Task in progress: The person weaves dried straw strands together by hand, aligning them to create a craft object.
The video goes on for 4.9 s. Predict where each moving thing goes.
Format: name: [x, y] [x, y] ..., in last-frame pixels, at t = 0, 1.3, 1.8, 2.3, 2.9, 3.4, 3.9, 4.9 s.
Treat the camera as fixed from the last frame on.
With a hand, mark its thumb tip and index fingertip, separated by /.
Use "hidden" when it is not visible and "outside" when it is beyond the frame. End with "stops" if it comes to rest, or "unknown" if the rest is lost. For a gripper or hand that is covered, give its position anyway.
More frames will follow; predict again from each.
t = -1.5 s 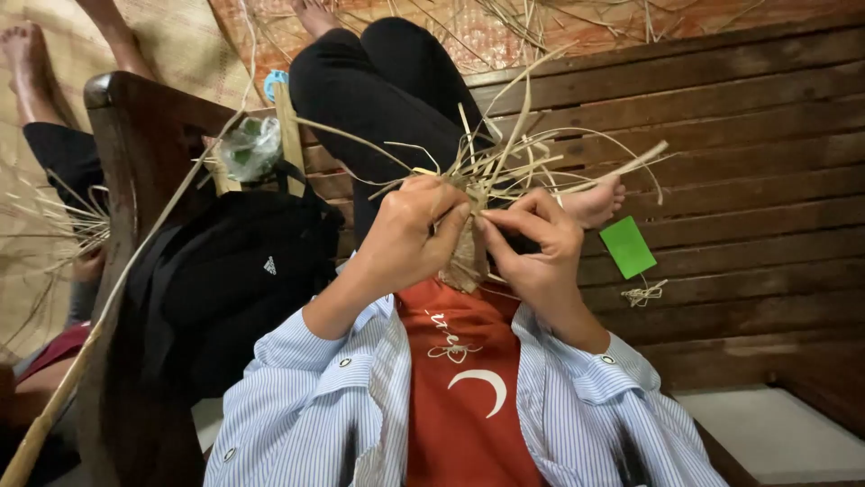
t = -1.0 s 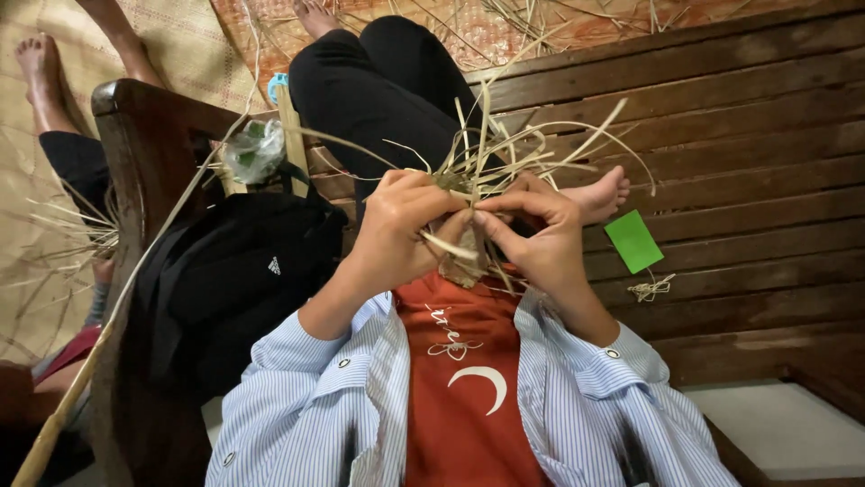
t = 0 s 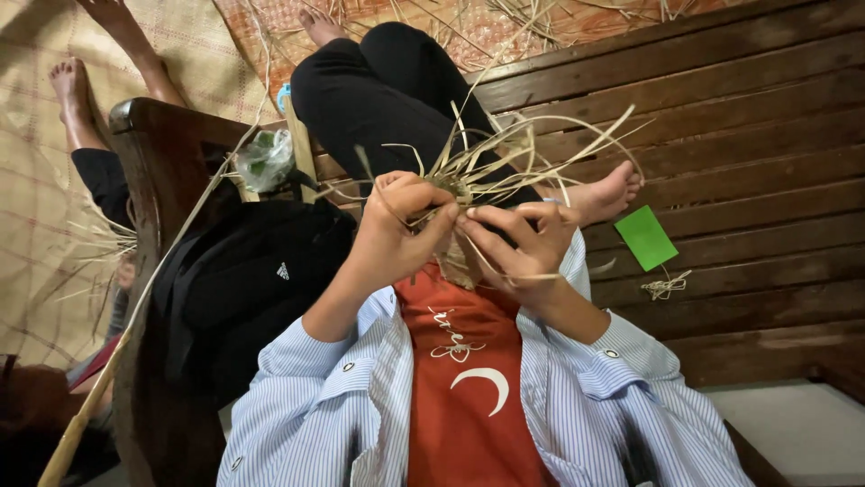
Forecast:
left hand: [456, 208]/[451, 212] [458, 222]/[457, 218] [475, 225]/[469, 223] [466, 214]/[461, 211] [454, 216]/[457, 216] [455, 213]/[463, 224] [456, 224]/[457, 220] [450, 219]/[451, 216]
right hand: [467, 230]/[458, 226] [486, 210]/[493, 240] [486, 220]/[504, 224] [466, 235]/[470, 236] [464, 232]/[468, 239] [465, 235]/[470, 222] [473, 242]/[497, 200] [484, 228]/[477, 222]

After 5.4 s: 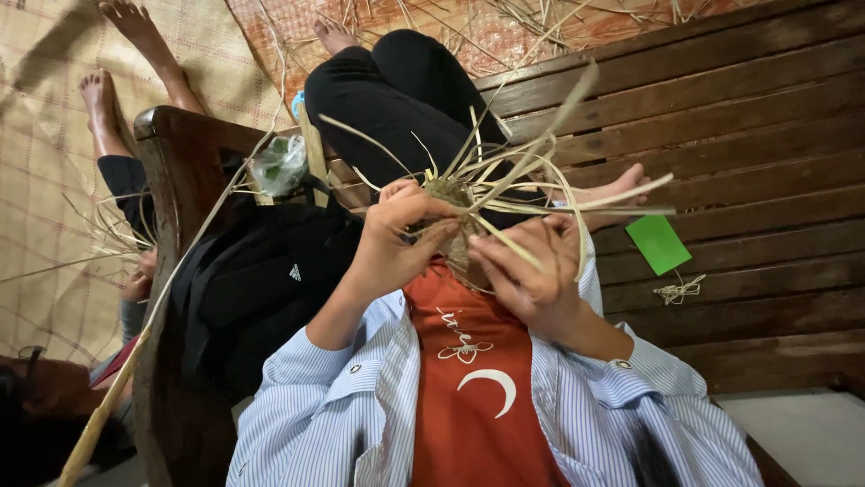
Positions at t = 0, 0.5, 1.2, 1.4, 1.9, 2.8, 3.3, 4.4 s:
left hand: [460, 225]/[459, 213] [457, 228]/[459, 231] [460, 225]/[465, 216] [460, 232]/[465, 226] [461, 231]/[465, 232] [465, 230]/[467, 229] [466, 229]/[462, 205] [450, 227]/[446, 192]
right hand: [470, 242]/[469, 241] [457, 254]/[468, 255] [476, 230]/[481, 225] [480, 224]/[488, 218] [492, 219]/[492, 217] [489, 221]/[502, 214] [482, 222]/[488, 211] [478, 236]/[480, 232]

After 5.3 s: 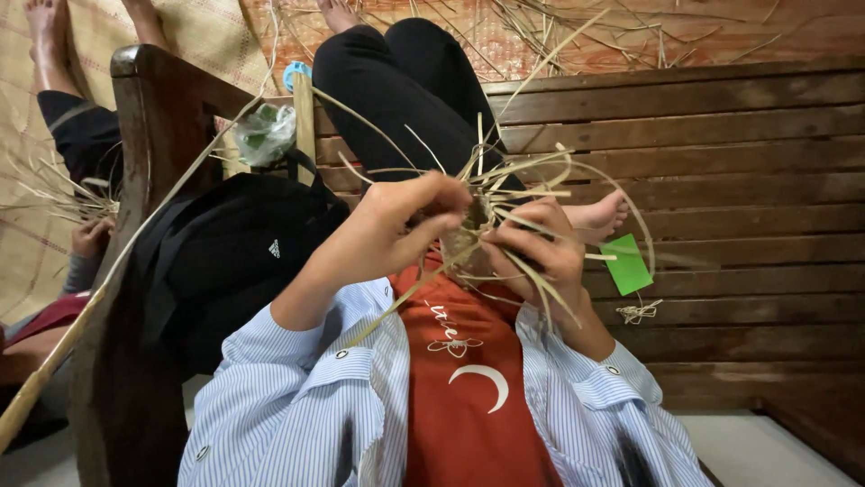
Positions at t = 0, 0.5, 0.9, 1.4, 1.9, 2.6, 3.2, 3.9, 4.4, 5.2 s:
left hand: [458, 223]/[468, 207] [468, 227]/[481, 200] [471, 231]/[481, 204] [473, 231]/[480, 207] [480, 225]/[480, 204] [481, 225]/[481, 207] [475, 231]/[480, 215] [469, 224]/[473, 210] [469, 224]/[475, 213] [479, 212]/[483, 207]
right hand: [482, 238]/[488, 237] [494, 223]/[498, 216] [528, 209]/[523, 183] [548, 323]/[572, 315] [499, 213]/[502, 209] [499, 217]/[509, 222] [493, 226]/[501, 227] [502, 209]/[500, 211] [496, 215]/[498, 218] [489, 198]/[494, 191]

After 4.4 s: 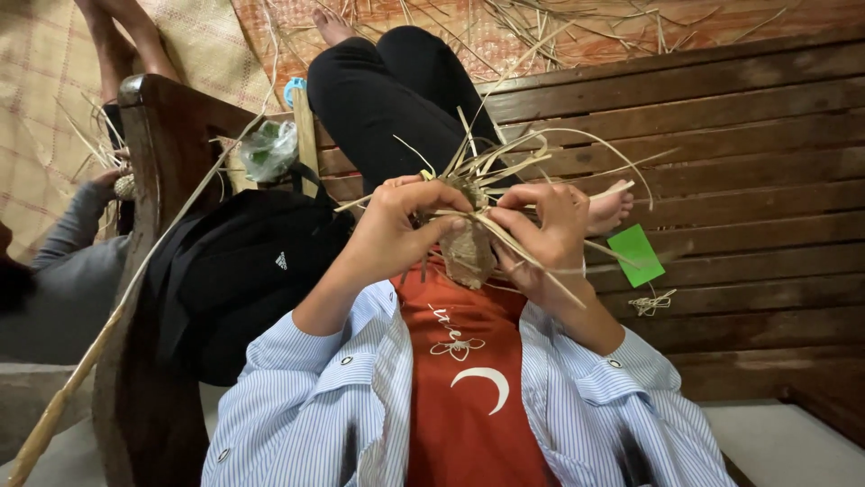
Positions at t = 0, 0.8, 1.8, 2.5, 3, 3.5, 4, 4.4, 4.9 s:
left hand: [461, 225]/[465, 213] [469, 212]/[472, 207] [478, 228]/[479, 208] [477, 208]/[466, 198] [475, 215]/[479, 208] [483, 218]/[490, 214] [481, 226]/[492, 228] [484, 227]/[491, 231] [481, 223]/[484, 221]
right hand: [485, 214]/[487, 217] [478, 197]/[482, 190] [483, 180]/[488, 186] [488, 179]/[516, 148] [500, 214]/[495, 208] [502, 224]/[504, 230] [507, 212]/[498, 216] [516, 230]/[501, 230] [509, 232]/[507, 238]

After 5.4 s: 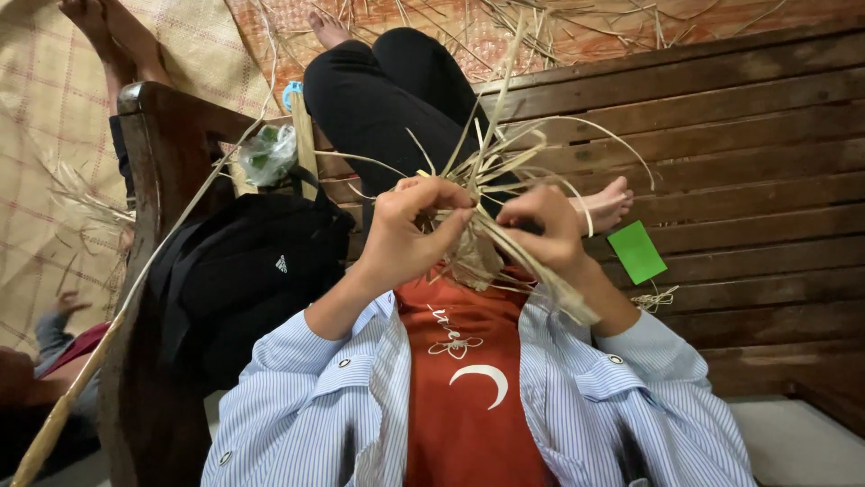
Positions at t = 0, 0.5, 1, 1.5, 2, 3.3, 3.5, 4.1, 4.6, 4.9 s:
left hand: [466, 218]/[468, 206] [476, 212]/[482, 203] [465, 215]/[478, 199] [460, 216]/[472, 204] [462, 215]/[472, 210] [449, 211]/[475, 220] [451, 218]/[471, 222] [450, 215]/[473, 224] [450, 213]/[478, 208] [441, 216]/[480, 212]
right hand: [493, 232]/[496, 223] [496, 206]/[547, 185] [478, 222]/[492, 221] [474, 217]/[497, 199] [475, 226]/[475, 224] [484, 222]/[492, 221] [485, 215]/[497, 212] [479, 210]/[495, 196] [475, 220]/[488, 210] [475, 226]/[482, 213]

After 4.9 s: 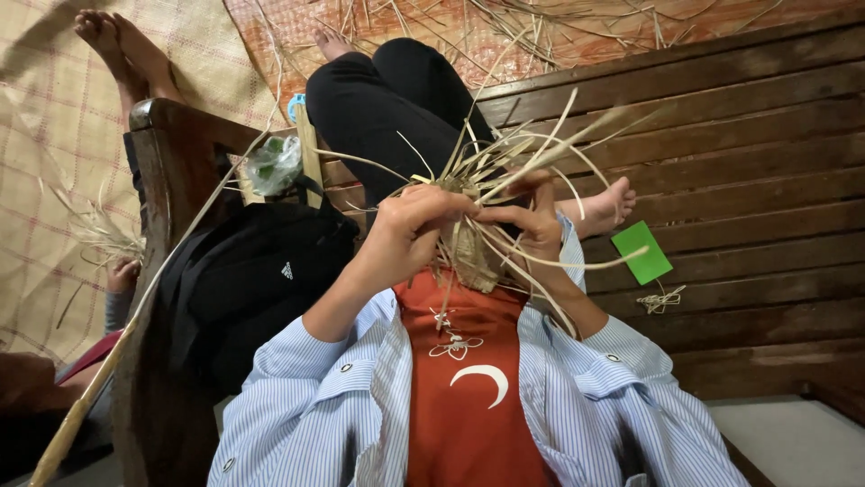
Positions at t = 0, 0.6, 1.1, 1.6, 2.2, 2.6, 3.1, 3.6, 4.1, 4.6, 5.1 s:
left hand: [437, 219]/[474, 214] [440, 213]/[478, 218] [461, 216]/[468, 209] [460, 223]/[468, 214] [459, 228]/[466, 218] [462, 229]/[465, 220] [468, 241]/[468, 239] [465, 229]/[470, 221] [469, 229]/[475, 217] [474, 223]/[477, 214] [476, 228]/[478, 206]
right hand: [472, 228]/[478, 215] [476, 199]/[481, 195] [470, 212]/[482, 198] [475, 224]/[482, 208] [483, 232]/[481, 209] [486, 224]/[482, 213] [470, 223]/[479, 216] [482, 236]/[522, 232] [488, 228]/[501, 180] [494, 209]/[510, 175] [494, 225]/[495, 200]

